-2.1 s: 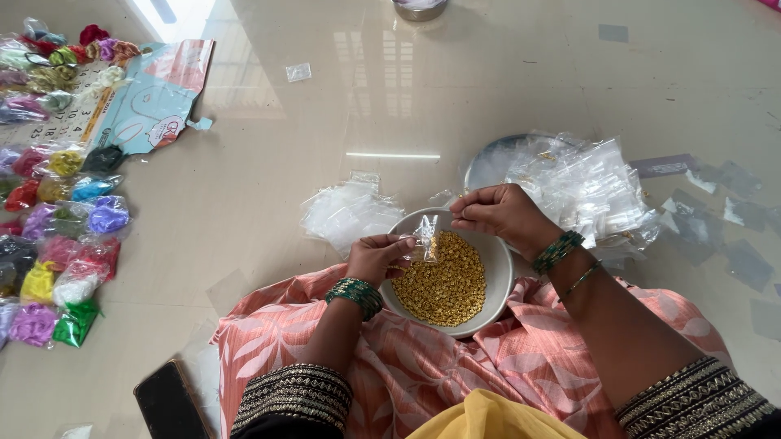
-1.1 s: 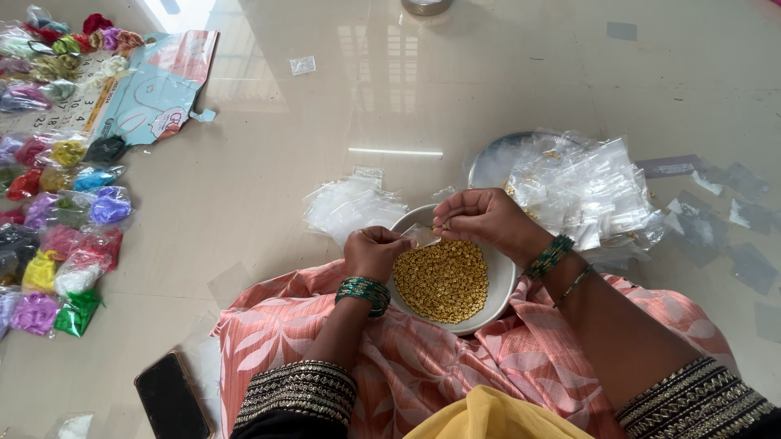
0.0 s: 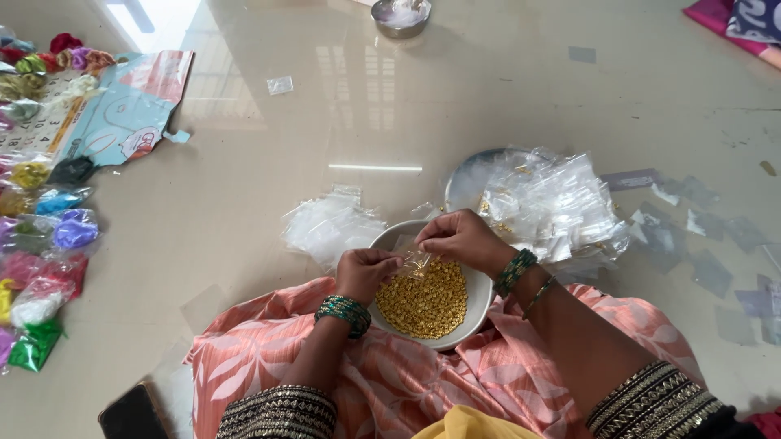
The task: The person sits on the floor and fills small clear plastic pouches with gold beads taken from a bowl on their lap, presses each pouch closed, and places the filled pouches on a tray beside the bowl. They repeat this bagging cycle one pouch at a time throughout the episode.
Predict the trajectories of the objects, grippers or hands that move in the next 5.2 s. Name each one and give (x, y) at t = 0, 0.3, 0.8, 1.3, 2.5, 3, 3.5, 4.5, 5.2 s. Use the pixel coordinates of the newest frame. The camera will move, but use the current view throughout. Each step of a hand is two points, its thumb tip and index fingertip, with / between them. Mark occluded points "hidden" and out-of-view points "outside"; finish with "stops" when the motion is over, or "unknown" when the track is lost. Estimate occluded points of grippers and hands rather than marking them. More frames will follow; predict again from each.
small clear plastic pouch: (412, 257) (496, 202) hidden hidden hidden hidden hidden hidden hidden
small clear plastic pouch: hidden hidden hidden hidden hidden (367, 273) (371, 276) (379, 268) (401, 279)
left hand: (399, 259)/(398, 258) (400, 257)/(399, 258) (343, 232)/(343, 233) (343, 260)/(327, 240) (355, 243)/(347, 242) (357, 257)/(354, 265) (358, 262)/(361, 262) (364, 261)/(373, 273) (389, 278)/(398, 268)
right hand: (424, 245)/(420, 245) (507, 195)/(504, 192) (517, 194)/(515, 189) (501, 191)/(498, 186) (467, 232)/(460, 227) (421, 322)/(423, 312) (433, 264)/(434, 261) (460, 242)/(443, 233) (449, 223)/(436, 221)

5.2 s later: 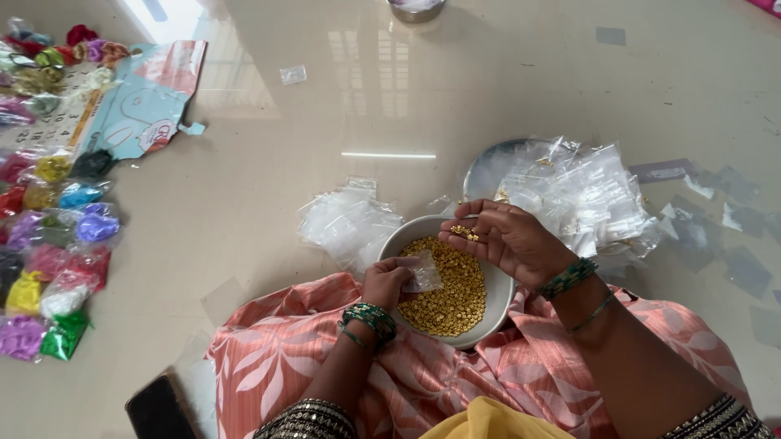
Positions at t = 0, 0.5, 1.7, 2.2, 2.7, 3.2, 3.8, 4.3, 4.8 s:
small handful of gold beads: (464, 232) (463, 238) (458, 241) (457, 241) (455, 241) (449, 251) (447, 254) (447, 264) (442, 272)
left hand: (409, 271)/(418, 261) (407, 271)/(414, 261) (404, 273)/(413, 260) (406, 275)/(417, 261) (406, 269)/(412, 258) (418, 273)/(413, 252) (429, 282)/(422, 249) (431, 281)/(418, 245) (430, 279)/(419, 243)
right hand: (475, 216)/(461, 215) (474, 226)/(461, 223) (468, 232)/(458, 228) (467, 234)/(457, 229) (468, 232)/(456, 228) (458, 244)/(451, 240) (454, 246)/(446, 243) (458, 259)/(446, 252) (456, 261)/(444, 252)

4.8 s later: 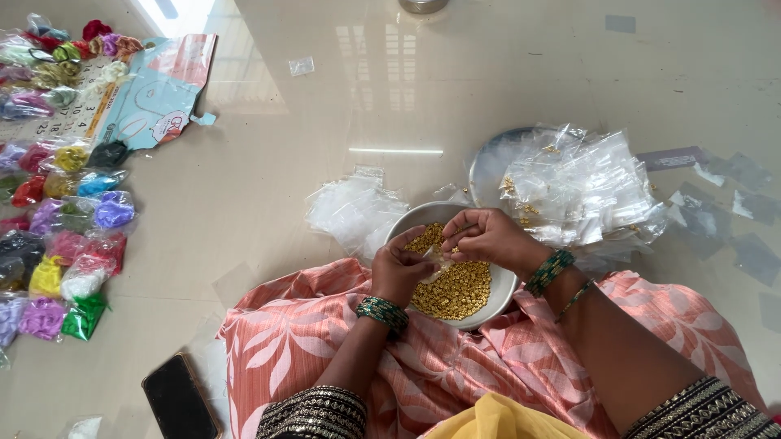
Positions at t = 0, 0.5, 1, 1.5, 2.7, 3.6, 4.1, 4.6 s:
small clear plastic pouch: (433, 263) (431, 249) (430, 254) (436, 248) (545, 166) hidden hidden hidden
left hand: (433, 264)/(422, 230) (420, 247)/(415, 224) (418, 249)/(416, 223) (424, 255)/(425, 236) (416, 247)/(423, 249) (420, 245)/(427, 243) stops
right hand: (459, 246)/(448, 237) (480, 220)/(473, 212) (449, 231)/(441, 226) (449, 228)/(445, 226) (543, 147)/(545, 140) (562, 177)/(554, 169) (569, 186)/(555, 172) (496, 198)/(514, 174)

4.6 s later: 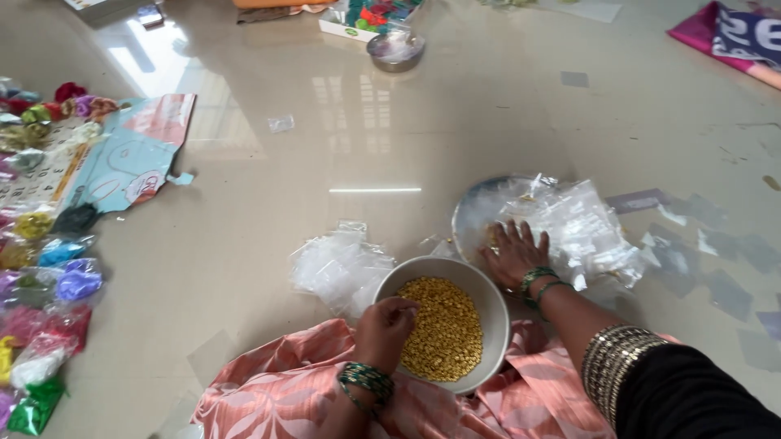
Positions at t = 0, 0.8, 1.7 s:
left hand: (411, 311)/(416, 307) (402, 312)/(404, 309) (365, 273)/(352, 254)
right hand: (482, 248)/(498, 222) (508, 219)/(514, 203) (501, 284)/(495, 277)

